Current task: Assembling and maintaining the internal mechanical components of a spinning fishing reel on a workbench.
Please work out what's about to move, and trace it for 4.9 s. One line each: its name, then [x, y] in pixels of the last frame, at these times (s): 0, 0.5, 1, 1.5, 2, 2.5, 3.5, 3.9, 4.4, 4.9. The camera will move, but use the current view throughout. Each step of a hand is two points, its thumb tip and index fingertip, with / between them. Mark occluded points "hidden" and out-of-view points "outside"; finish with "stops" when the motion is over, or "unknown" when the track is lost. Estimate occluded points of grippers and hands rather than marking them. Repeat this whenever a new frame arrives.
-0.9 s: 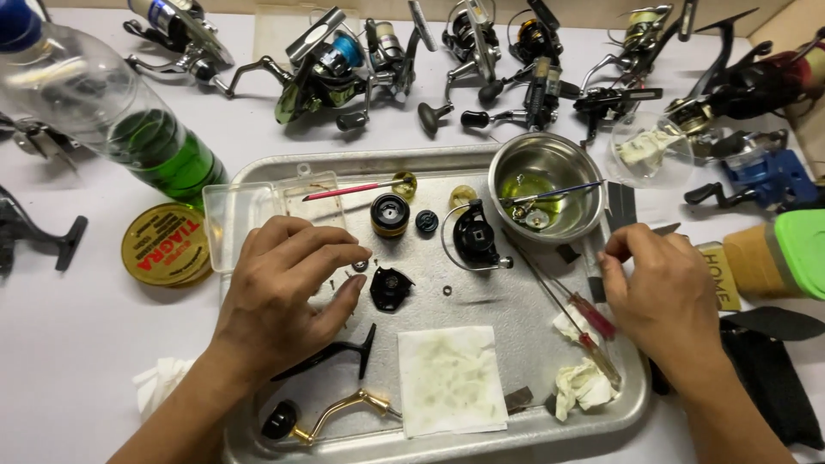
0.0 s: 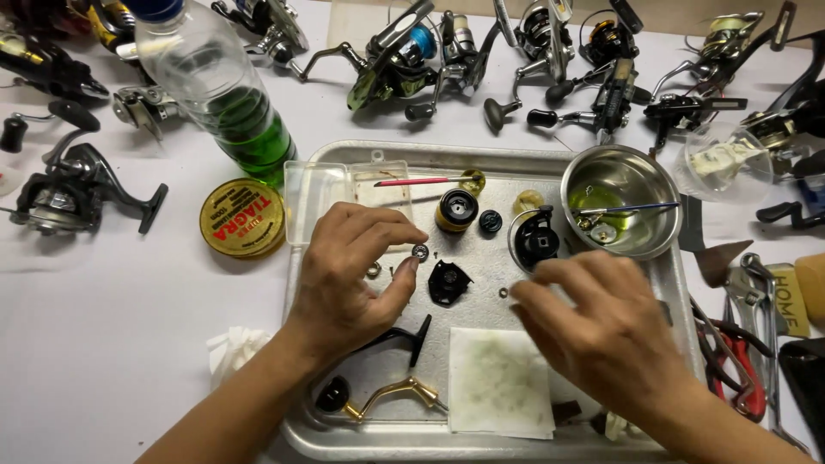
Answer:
black reel side cover: [447, 282] [443, 276] [473, 267] hidden hidden hidden hidden hidden hidden [481, 267]
tiny silver metal pin: hidden hidden hidden hidden [417, 286] [409, 287] [399, 272] [401, 272] [400, 271] hidden
left hand: [411, 263]/[420, 239] [395, 251]/[402, 232] [388, 249]/[397, 229] [379, 252]/[387, 236] [395, 286]/[394, 277] [399, 280]/[388, 281] [382, 264]/[372, 266] [384, 263]/[374, 266] [386, 264]/[375, 269] [408, 278]/[411, 249]
right hand: [517, 311]/[521, 287] [465, 271]/[465, 283] [484, 274]/[488, 270] [409, 283]/[425, 291] [429, 292]/[429, 288] [421, 292]/[415, 288] [422, 285]/[405, 264] [427, 282]/[405, 262] [430, 269]/[418, 260] [561, 217]/[575, 212]

